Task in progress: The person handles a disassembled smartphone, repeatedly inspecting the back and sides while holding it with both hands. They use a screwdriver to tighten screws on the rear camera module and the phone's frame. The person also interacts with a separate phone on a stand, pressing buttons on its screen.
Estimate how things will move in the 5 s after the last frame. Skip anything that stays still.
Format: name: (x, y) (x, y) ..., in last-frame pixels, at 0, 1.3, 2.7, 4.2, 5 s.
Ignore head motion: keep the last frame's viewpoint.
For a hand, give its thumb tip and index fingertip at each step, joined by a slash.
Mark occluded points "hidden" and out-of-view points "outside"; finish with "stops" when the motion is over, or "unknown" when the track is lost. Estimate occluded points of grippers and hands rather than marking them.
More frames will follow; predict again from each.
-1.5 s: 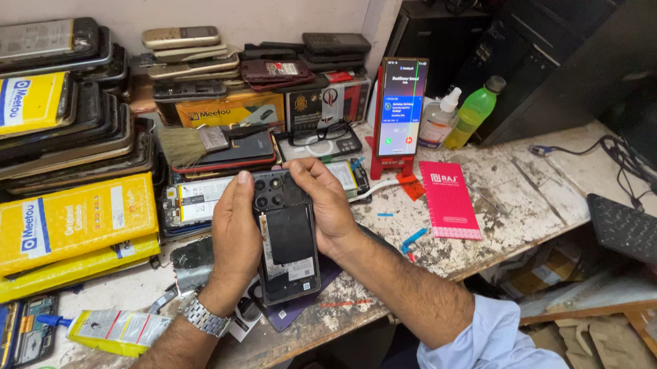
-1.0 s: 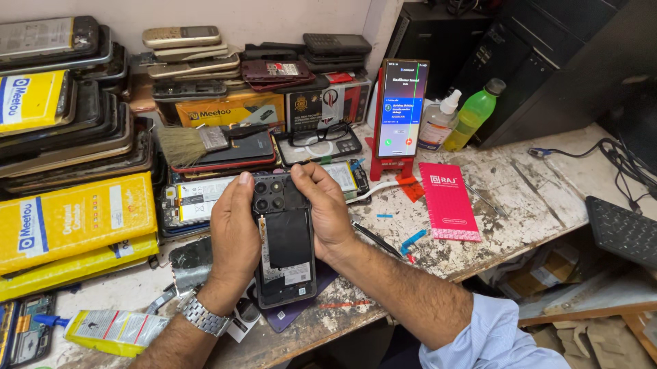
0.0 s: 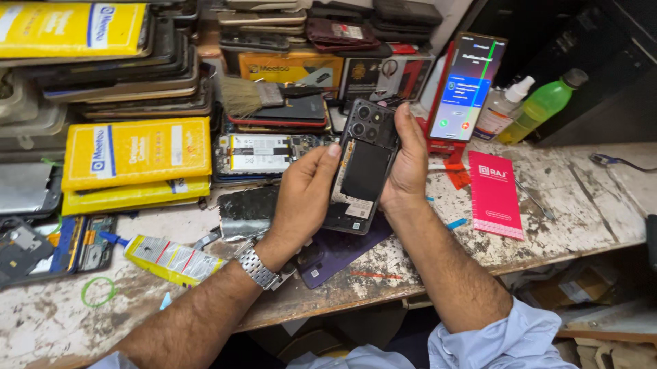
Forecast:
purple smartphone with back cover removed: (362, 166) (343, 159) (339, 153) (314, 134) (343, 113)
left hand: (335, 148)/(348, 168) (326, 146)/(343, 154) (319, 138)/(339, 149) (278, 123)/(304, 121) (310, 137)/(328, 141)
right hand: (405, 105)/(382, 107) (417, 113)/(411, 104) (432, 153)/(446, 162) (345, 130)/(333, 137) (375, 109)/(357, 105)

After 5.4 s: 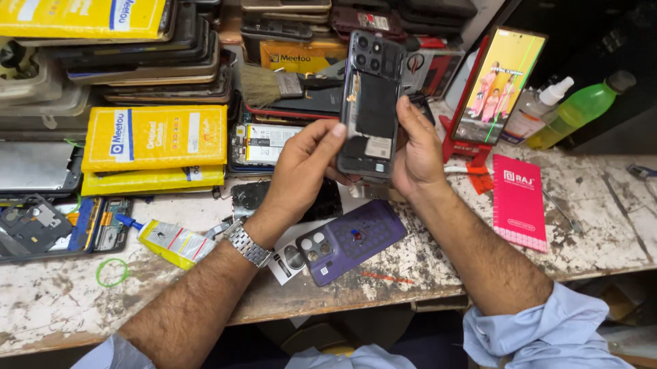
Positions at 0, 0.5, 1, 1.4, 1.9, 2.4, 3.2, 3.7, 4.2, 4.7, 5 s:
purple smartphone with back cover removed: (371, 106) (369, 153) (367, 153) (352, 123) (366, 127) (368, 130) (364, 127) (362, 130) (366, 130) (353, 115) (347, 115)
left hand: (338, 130)/(355, 136) (343, 150)/(304, 51) (336, 147)/(329, 118) (325, 123)/(312, 100) (337, 129)/(320, 110) (345, 137)/(330, 116) (335, 124)/(331, 82) (330, 116)/(333, 93) (339, 134)/(335, 108) (308, 114)/(291, 88) (301, 112)/(284, 85)
right hand: (406, 99)/(380, 96) (368, 137)/(343, 154) (361, 136)/(331, 163) (441, 127)/(409, 103) (392, 130)/(401, 120) (376, 137)/(387, 120) (382, 135)/(390, 118) (380, 135)/(387, 119) (379, 138)/(390, 114) (419, 119)/(437, 95) (422, 116)/(439, 100)

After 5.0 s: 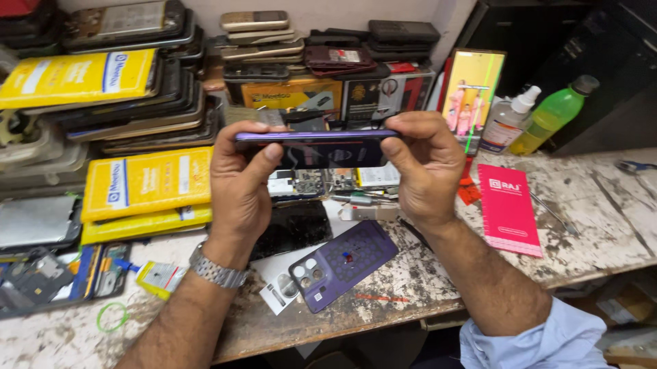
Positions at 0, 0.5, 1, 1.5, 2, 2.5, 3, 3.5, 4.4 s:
purple smartphone with back cover removed: (317, 149) (298, 132) (298, 132) (296, 135) (293, 129) stops
left hand: (277, 150)/(259, 129) (251, 135)/(234, 117) (252, 135)/(234, 115) (253, 136)/(235, 118) (251, 128)/(233, 115) stops
right hand: (385, 143)/(396, 128) (361, 146)/(364, 130) (360, 149)/(363, 130) (357, 149)/(359, 128) (431, 158)/(433, 153) (456, 163)/(458, 159) (450, 166)/(453, 162) (447, 168)/(451, 168) (460, 162)/(471, 170)

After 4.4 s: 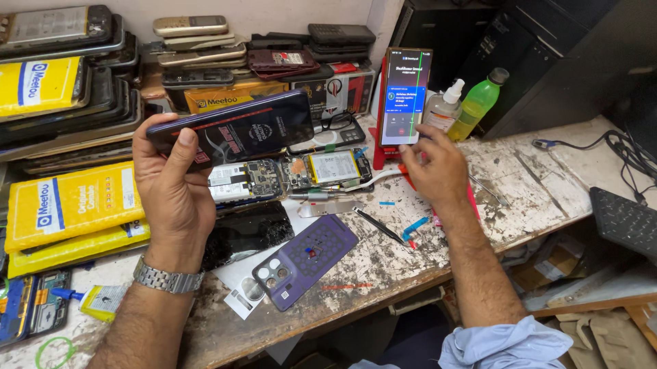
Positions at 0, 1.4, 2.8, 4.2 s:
purple smartphone with back cover removed: (232, 131) (241, 131) (245, 138) (228, 137)
left hand: (188, 132)/(168, 118) (197, 131)/(176, 117) (202, 138)/(157, 97) (209, 137)/(208, 125)
right hand: (402, 152)/(413, 158) (401, 147)/(407, 152) (307, 150)/(308, 130) (288, 152)/(276, 163)

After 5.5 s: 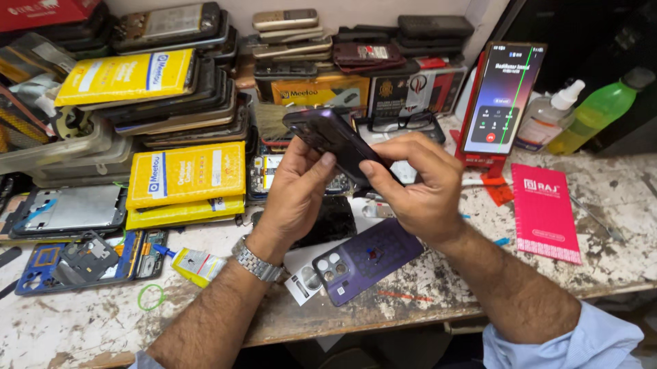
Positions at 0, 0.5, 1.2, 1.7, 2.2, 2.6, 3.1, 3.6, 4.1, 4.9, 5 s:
purple smartphone with back cover removed: (339, 147) (361, 159) (350, 167) (354, 167) (355, 170) (354, 170) (352, 170) (354, 172) (348, 170) (350, 163) (349, 160)
left hand: (329, 157)/(330, 129) (346, 175)/(324, 119) (339, 172)/(332, 155) (339, 170)/(330, 154) (341, 172)/(334, 157) (322, 156)/(334, 153) (315, 148)/(334, 151) (304, 145)/(321, 136) (302, 141)/(319, 125) (291, 132)/(314, 126) (288, 132)/(307, 118)
right hand: (367, 165)/(373, 152) (364, 166)/(371, 155) (356, 176)/(361, 166) (356, 177)/(358, 158) (360, 175)/(360, 165) (363, 173)/(362, 163) (361, 173)/(361, 162) (369, 166)/(366, 155) (371, 163)/(368, 155) (380, 148)/(374, 143) (383, 143)/(376, 137)

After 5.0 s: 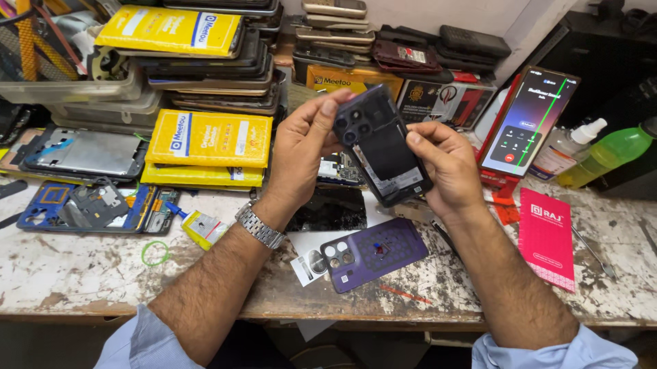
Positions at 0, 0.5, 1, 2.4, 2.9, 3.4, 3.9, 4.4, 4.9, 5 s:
purple smartphone with back cover removed: (380, 147) (385, 138) (391, 133) (402, 137) (382, 176) (392, 156) (392, 153) (386, 163) stops
left hand: (327, 106)/(347, 97) (352, 126)/(373, 130) (357, 130)/(376, 127) (377, 152)/(384, 125) (360, 169)/(357, 137) (366, 154)/(352, 129) (370, 149)/(355, 128) (373, 165)/(379, 143) (375, 165)/(376, 147) (375, 166)/(376, 148)
right hand: (416, 135)/(409, 128) (425, 127)/(415, 126) (428, 125)/(417, 124) (429, 126)/(419, 120) (380, 167)/(365, 155) (521, 110)/(447, 114) (409, 154)/(418, 140) (401, 162)/(407, 148) (398, 163)/(401, 150) (399, 163)/(402, 150)

